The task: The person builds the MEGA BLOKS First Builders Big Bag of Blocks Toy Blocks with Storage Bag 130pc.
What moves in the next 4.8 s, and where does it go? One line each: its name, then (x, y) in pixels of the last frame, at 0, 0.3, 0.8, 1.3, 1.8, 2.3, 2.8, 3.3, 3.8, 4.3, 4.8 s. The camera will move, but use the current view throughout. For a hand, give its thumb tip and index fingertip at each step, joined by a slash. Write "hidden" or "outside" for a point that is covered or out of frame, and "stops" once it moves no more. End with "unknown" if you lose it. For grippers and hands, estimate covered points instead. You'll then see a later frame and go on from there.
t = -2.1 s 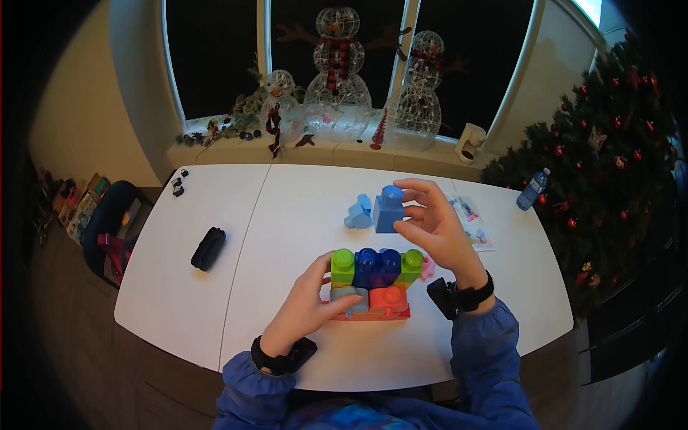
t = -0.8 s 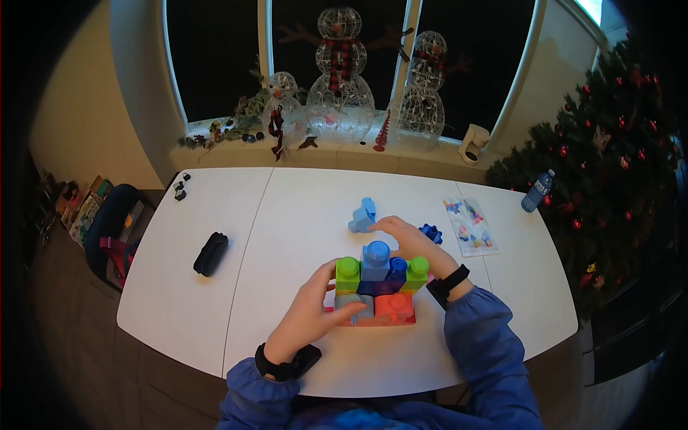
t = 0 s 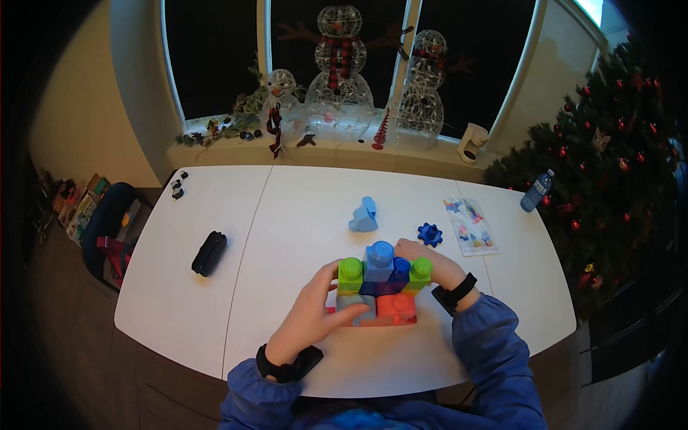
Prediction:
blue single-stud block: hidden (422, 226) (406, 259) (405, 262) (402, 270) stops
light blue wide rounded block: (362, 220) (362, 220) (362, 220) (362, 220) (362, 220) (362, 222) (401, 204) (396, 246) stops
right hand: (393, 273)/(386, 261) (410, 246)/(416, 215) (401, 276)/(393, 227) (396, 279)/(392, 240) (392, 228)/(384, 199) (366, 230)/(351, 214) (405, 218)/(406, 169) (405, 261)/(405, 222) (409, 265)/(405, 227) (363, 212)/(362, 189) (374, 212)/(365, 197)

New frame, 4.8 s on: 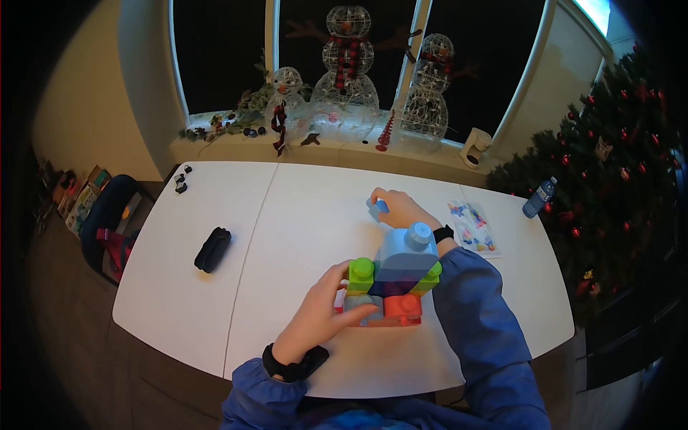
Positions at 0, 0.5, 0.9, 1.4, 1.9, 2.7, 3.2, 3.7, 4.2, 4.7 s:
multicolored block structure on red base: (386, 296) (387, 295) (387, 296) (390, 280) (389, 271) stops
blue single-stud block: (386, 274) (386, 274) (386, 274) (386, 254) (389, 243) stops
blue single-stud block: (411, 275) (411, 275) (411, 275) (411, 256) (412, 246) stops
light blue wide rounded block: (407, 250) (407, 250) (407, 250) (404, 230) (407, 221) stops
light blue single-stud block: (377, 209) (445, 216) (440, 233) (419, 204) (421, 195) stops
dark blue gear piece: (437, 239) (437, 239) (437, 239) (437, 239) (439, 241) (460, 229) (365, 301) (363, 295) stops
left hand: (374, 308)/(358, 262) (373, 309)/(357, 262) (373, 307)/(357, 261) (375, 289)/(360, 245) (376, 280)/(365, 239) (383, 275)/(383, 247) (384, 274)/(385, 246) stops
right hand: (381, 213)/(372, 198) (439, 229)/(448, 177) (423, 247)/(430, 197) (427, 261)/(426, 237) (440, 256)/(444, 236) (457, 240)/(470, 232) (365, 316)/(382, 313) (363, 309)/(373, 309) (427, 284)/(438, 280) (433, 279)/(446, 273)

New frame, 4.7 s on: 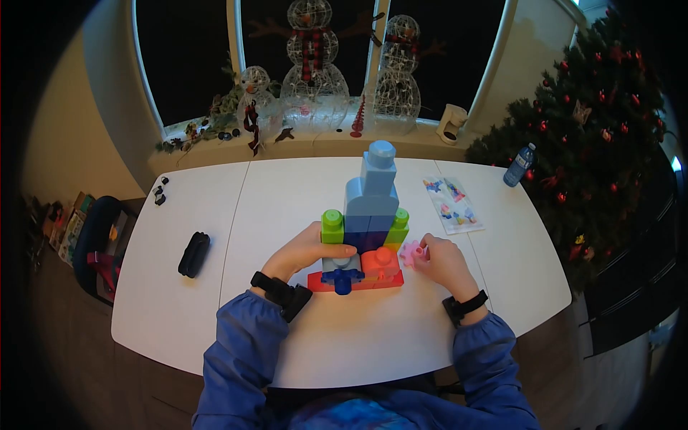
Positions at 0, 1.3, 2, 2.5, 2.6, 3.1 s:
multicolored block structure on red base: (361, 250) (361, 249) (362, 245) (358, 223) stops
blue single-stud block: (357, 224) (357, 224) (354, 218) (348, 192) stops
blue single-stud block: (381, 223) (381, 223) (379, 217) (370, 192) stops
light blue wide rounded block: (371, 199) (371, 199) (368, 193) (361, 169) stops
light blue single-stud block: (378, 169) (378, 169) (373, 164) (363, 142) stops
dark blue gear piece: (342, 278) (342, 278) (342, 272) (340, 246) stops
pink gear piece: (413, 254) (379, 273) (381, 269) (374, 244) stops
left hand: (354, 251)/(359, 232) (354, 249)/(360, 232) (343, 279)/(322, 217) (339, 252)/(325, 200) (340, 253)/(325, 200) (124, 334)/(103, 312)
right hand: (413, 257)/(426, 249) (387, 288)/(392, 286) (388, 274)/(395, 210) (382, 248)/(389, 194) (382, 249)/(389, 195) (577, 282)/(590, 255)

